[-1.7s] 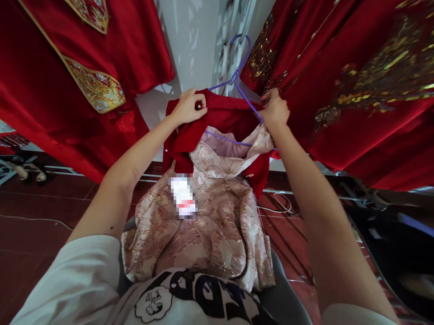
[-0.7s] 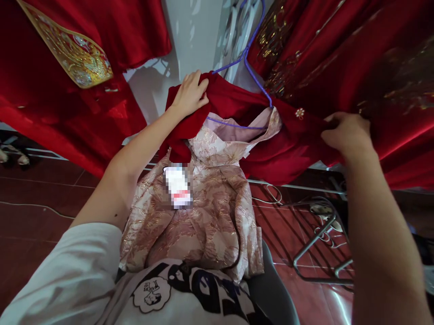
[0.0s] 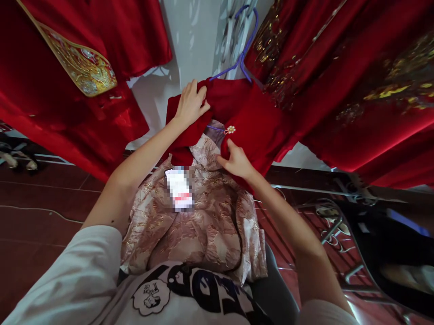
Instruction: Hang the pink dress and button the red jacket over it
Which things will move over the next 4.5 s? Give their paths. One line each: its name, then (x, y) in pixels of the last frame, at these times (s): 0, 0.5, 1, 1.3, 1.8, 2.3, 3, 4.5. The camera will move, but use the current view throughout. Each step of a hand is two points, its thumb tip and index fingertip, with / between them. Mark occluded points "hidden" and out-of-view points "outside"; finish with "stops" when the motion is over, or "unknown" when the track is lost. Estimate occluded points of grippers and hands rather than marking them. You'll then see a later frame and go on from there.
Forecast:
red jacket: (232, 113) (227, 107) (228, 107) (221, 115) (224, 119) stops
left hand: (207, 104)/(211, 101) (211, 108)/(212, 105) (218, 99)/(216, 99) (231, 112)/(229, 112) (217, 126)/(219, 121) (222, 129)/(223, 125) (218, 127)/(224, 124) (207, 145)/(209, 140)
right hand: (215, 155)/(220, 152) (242, 127)/(255, 106) (242, 107)/(243, 108) (229, 111)/(228, 114) (225, 127)/(225, 122) (226, 125)/(226, 120) (221, 128)/(227, 121) (253, 147)/(250, 153)

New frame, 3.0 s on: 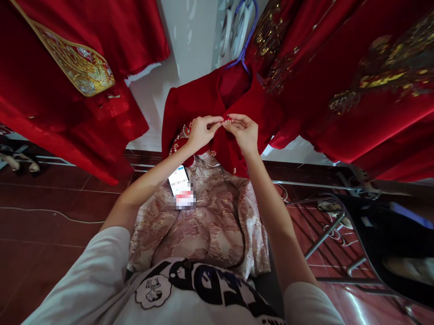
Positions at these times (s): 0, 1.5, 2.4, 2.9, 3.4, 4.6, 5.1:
left hand: (218, 123)/(224, 120) (208, 142)/(210, 137) (194, 138)/(196, 130) (196, 135)/(197, 130) (194, 135)/(197, 132) (196, 155)/(197, 154) (197, 158)/(197, 156)
right hand: (222, 124)/(227, 117) (255, 142)/(252, 149) (205, 148)/(200, 137) (201, 134)/(201, 128) (202, 133)/(200, 129) (208, 158)/(214, 157) (202, 156)/(203, 152)

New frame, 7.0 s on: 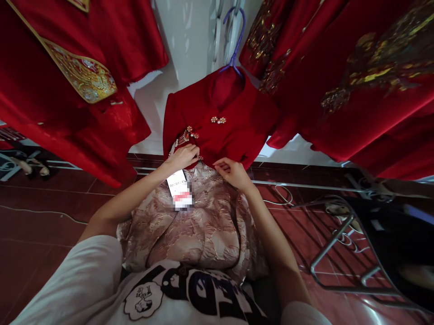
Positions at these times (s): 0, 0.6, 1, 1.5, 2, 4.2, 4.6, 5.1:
red jacket: (220, 119) (221, 119) (221, 119) (222, 119) (225, 117) (162, 147) stops
pink brocade dress: (202, 212) (202, 212) (202, 212) (202, 212) (202, 212) (205, 200) stops
left hand: (198, 158)/(196, 156) (201, 149)/(197, 147) (193, 134)/(192, 133) (195, 130)/(196, 132) (218, 124)/(220, 119) (173, 85)/(173, 89) (180, 95)/(180, 100) (189, 95)/(188, 104)
right hand: (216, 167)/(213, 167) (218, 167)/(216, 166) (218, 167)/(215, 167) (219, 167)/(216, 167) (222, 166)/(220, 166) (271, 109)/(268, 107) (282, 111)/(269, 115) (286, 116)/(278, 111)

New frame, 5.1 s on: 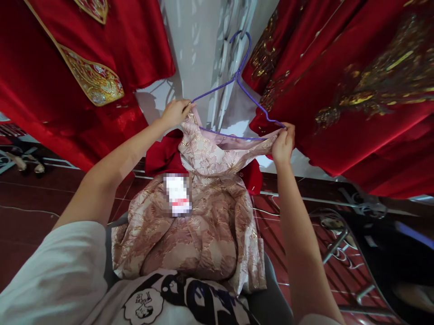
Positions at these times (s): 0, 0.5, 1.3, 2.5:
pink brocade dress: (205, 206) (202, 212) (207, 215) (208, 212)
right hand: (285, 130)/(277, 125) (275, 151)/(271, 160) (282, 154)/(280, 153) (270, 111)/(268, 114)

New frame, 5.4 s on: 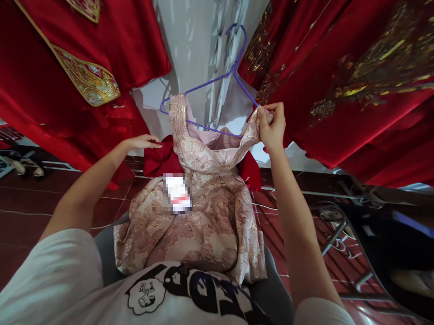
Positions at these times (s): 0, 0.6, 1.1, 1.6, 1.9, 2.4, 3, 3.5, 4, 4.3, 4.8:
red jacket: (163, 158) (193, 109) (192, 114) (197, 121) (197, 125) (219, 113) (218, 127) (217, 131) stops
pink brocade dress: (203, 203) (203, 204) (202, 203) (201, 203) (200, 217) stops
left hand: (165, 127)/(158, 138) (193, 66)/(190, 68) (194, 95)/(192, 99) (209, 100)/(201, 103) (201, 101)/(200, 101) (207, 106)/(208, 105) (211, 114)/(211, 108) (215, 116)/(216, 123) (216, 137)/(213, 124) (213, 135)/(215, 129) (213, 135)/(220, 129)
right hand: (261, 109)/(260, 111) (263, 110)/(260, 112) (262, 108)/(259, 112) (247, 96)/(249, 111) (232, 110)/(234, 120) (287, 119)/(288, 111) (210, 123)/(216, 127) (216, 130)/(223, 124) (220, 132)/(223, 126) (218, 130)/(222, 126) (225, 131)/(227, 128)

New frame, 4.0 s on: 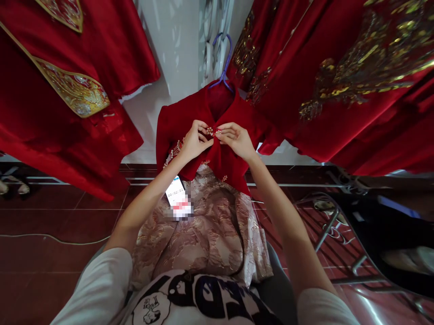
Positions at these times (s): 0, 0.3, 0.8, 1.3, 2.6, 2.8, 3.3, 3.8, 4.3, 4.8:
left hand: (211, 141)/(207, 128) (209, 139)/(210, 132) (208, 138)/(214, 133) (210, 129)/(214, 130) (211, 134)/(215, 132) (215, 134)/(215, 131) (212, 132)/(218, 132) (214, 133)/(216, 132) (219, 154)/(215, 142) (220, 153)/(219, 158)
right hand: (215, 136)/(218, 130) (213, 133)/(216, 129) (220, 135)/(221, 131) (221, 132)/(222, 130) (220, 126)/(221, 125) (218, 128)/(218, 126) (216, 130)/(220, 127) (219, 127)/(220, 126) (220, 144)/(224, 135) (225, 162)/(221, 150)

